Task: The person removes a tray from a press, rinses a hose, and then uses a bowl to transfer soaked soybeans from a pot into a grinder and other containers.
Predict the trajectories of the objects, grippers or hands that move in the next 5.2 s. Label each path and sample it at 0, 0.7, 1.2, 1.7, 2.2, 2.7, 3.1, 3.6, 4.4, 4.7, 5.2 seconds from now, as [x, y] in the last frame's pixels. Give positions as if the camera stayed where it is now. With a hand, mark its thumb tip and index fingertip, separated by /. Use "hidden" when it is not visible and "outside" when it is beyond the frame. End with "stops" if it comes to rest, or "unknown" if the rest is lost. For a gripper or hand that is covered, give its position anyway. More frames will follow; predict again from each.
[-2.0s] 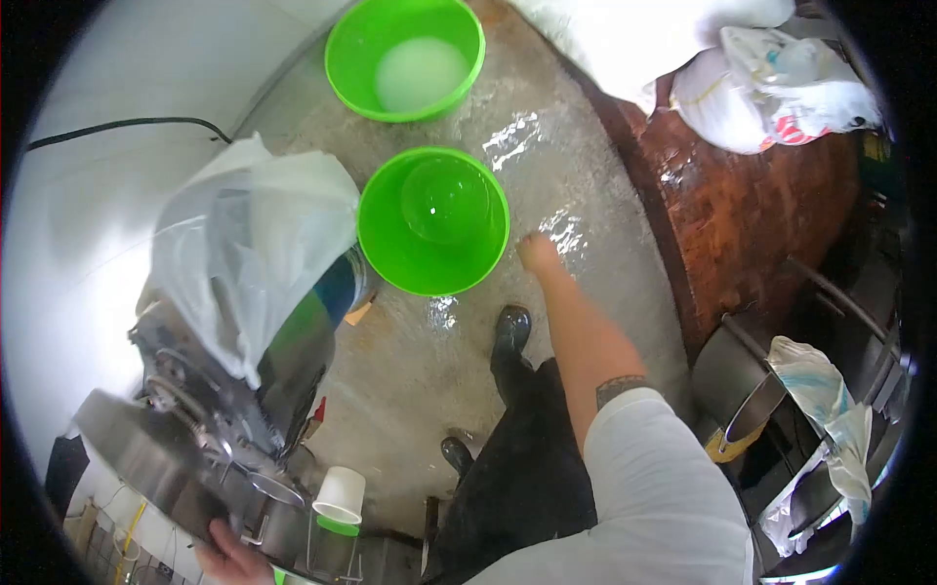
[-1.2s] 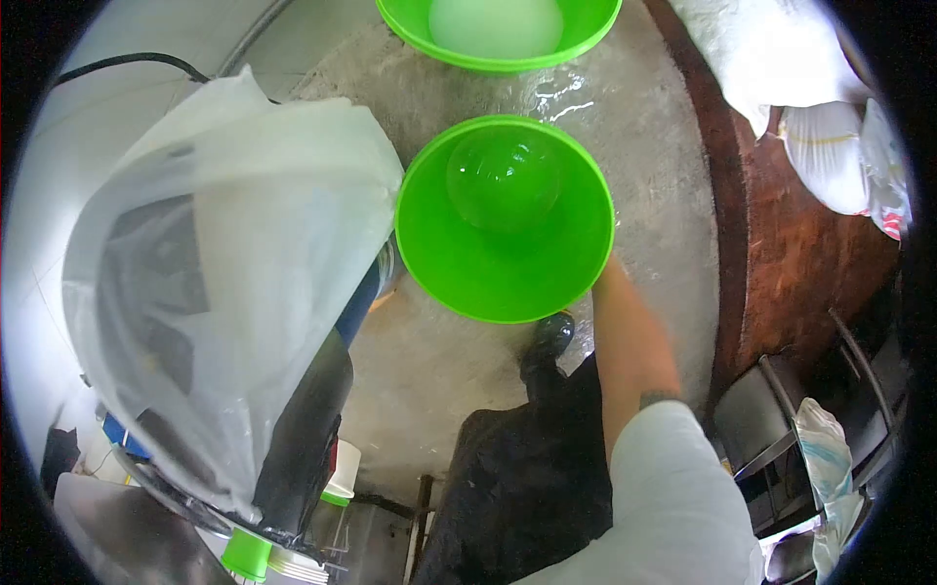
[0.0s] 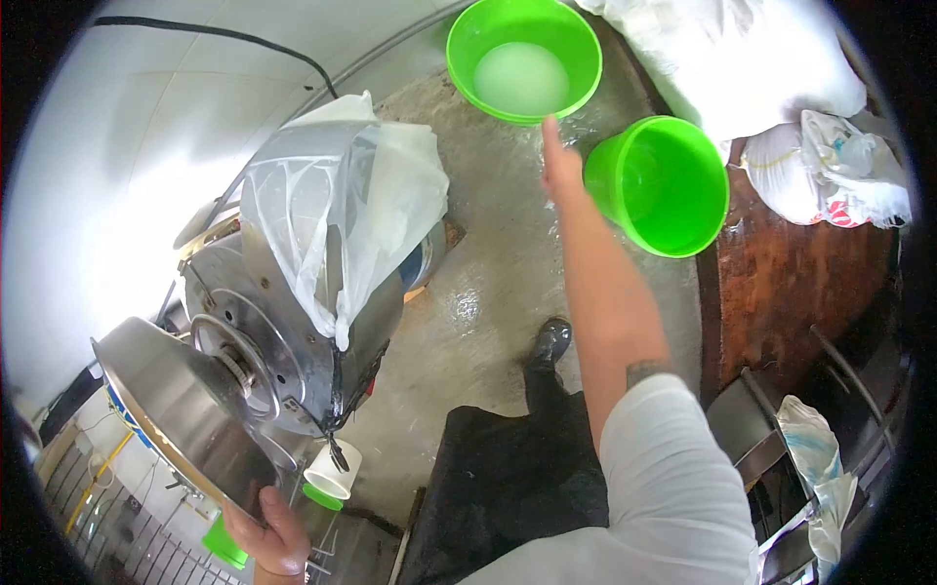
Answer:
green bucket with milky liquid: [524, 58] [451, 138] [452, 132] [453, 144] stops
small steel colander bowl: hidden hidden hidden hidden [794, 566] [794, 566] [794, 566] [794, 566] [799, 575] [792, 580] [806, 544]
left hand: [261, 487]/[251, 470] [274, 493]/[235, 473] [266, 489]/[259, 501] [261, 540]/[249, 530] [277, 570]/[263, 550] [290, 516]/[260, 517] [554, 552]/[540, 537] [658, 500]/[643, 494] [620, 559]/[609, 553] [638, 571]/[628, 566] [629, 572]/[622, 569]
right hand: [549, 115]/[543, 149] [479, 174]/[490, 183] [414, 154]/[381, 165] outside outside outside outside outside unknown

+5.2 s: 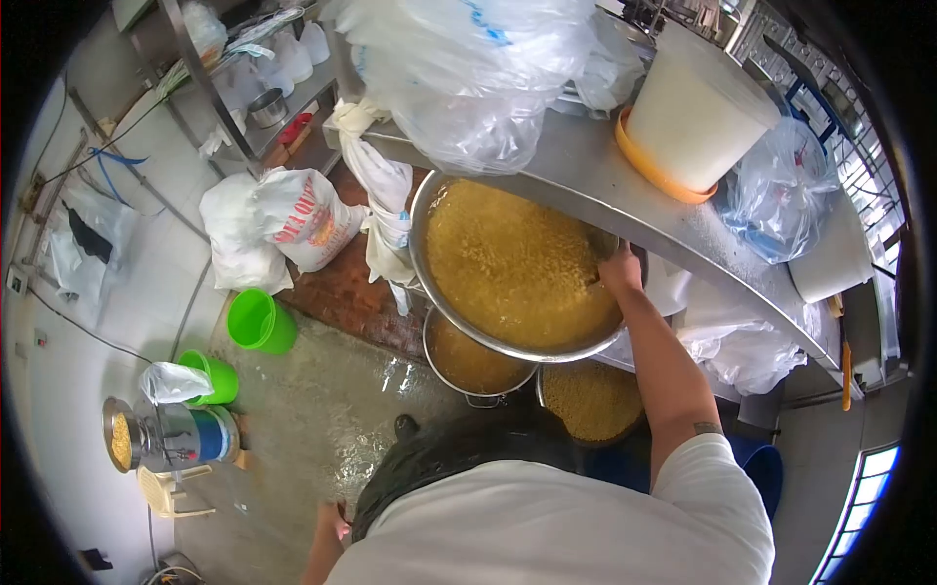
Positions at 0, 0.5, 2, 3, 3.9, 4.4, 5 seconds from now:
small steel colander bowl: [568, 256] [545, 252] [295, 369] [97, 408] [96, 415] [100, 388] [165, 403]
left hand: [342, 496]/[344, 501] [341, 469]/[344, 478] [295, 577]/[303, 583] [118, 482]/[126, 483] [91, 430]/[95, 424] [98, 424]/[95, 418] [93, 415]/[93, 413]
right hand: [606, 260]/[619, 232] [574, 278]/[578, 271] [330, 420]/[333, 393] [94, 401]/[94, 394] [82, 414]/[70, 403] [100, 405]/[102, 388] [174, 437]/[179, 424]

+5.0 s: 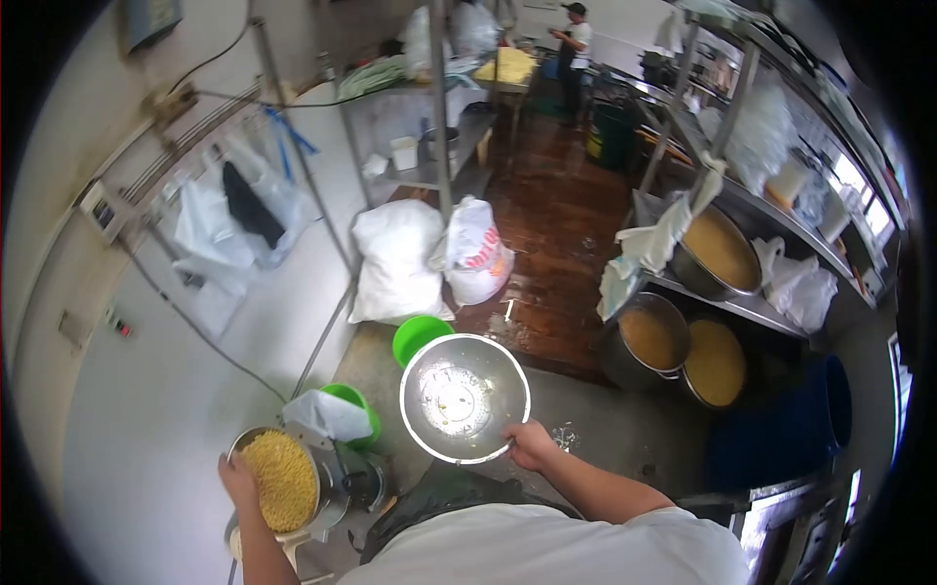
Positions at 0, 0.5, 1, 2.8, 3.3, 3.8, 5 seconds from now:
small steel colander bowl: [464, 398] [651, 342] [738, 270] hidden hidden hidden hidden
left hand: [233, 451]/[225, 450] [254, 444]/[241, 466] [246, 428]/[246, 452] outside outside unknown
right hand: [503, 429]/[495, 417] [663, 383]/[661, 374] [744, 282]/[738, 281] [465, 567]/[468, 561] outside outside outside

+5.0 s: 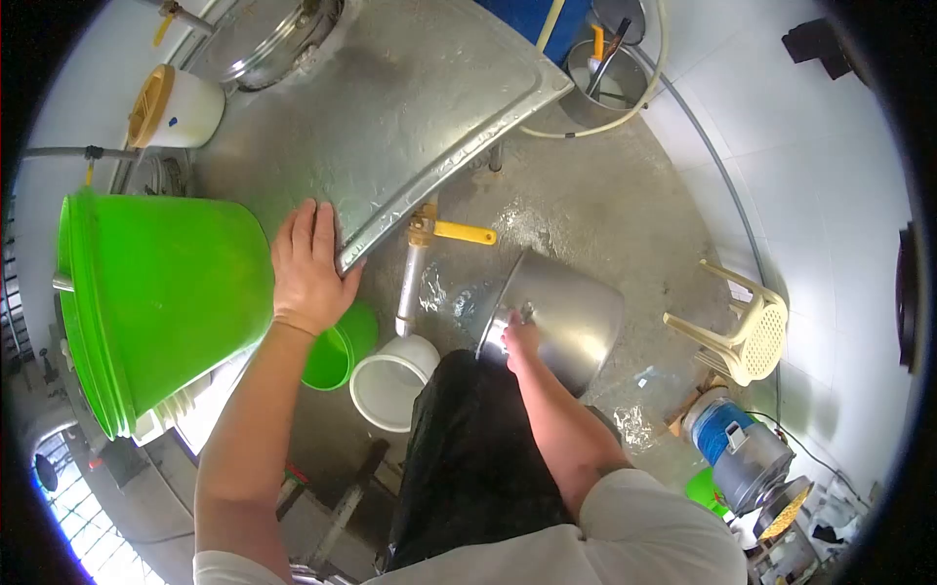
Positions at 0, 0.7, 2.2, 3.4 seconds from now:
steel stockpot: [553, 322] [532, 336] [700, 405] [700, 405]
left hand: [352, 258]/[327, 199] [361, 260]/[340, 207] [466, 436]/[446, 428] [715, 531]/[714, 518]
right hand: [511, 309]/[509, 321] [517, 313]/[511, 324] [642, 467]/[633, 467] outside

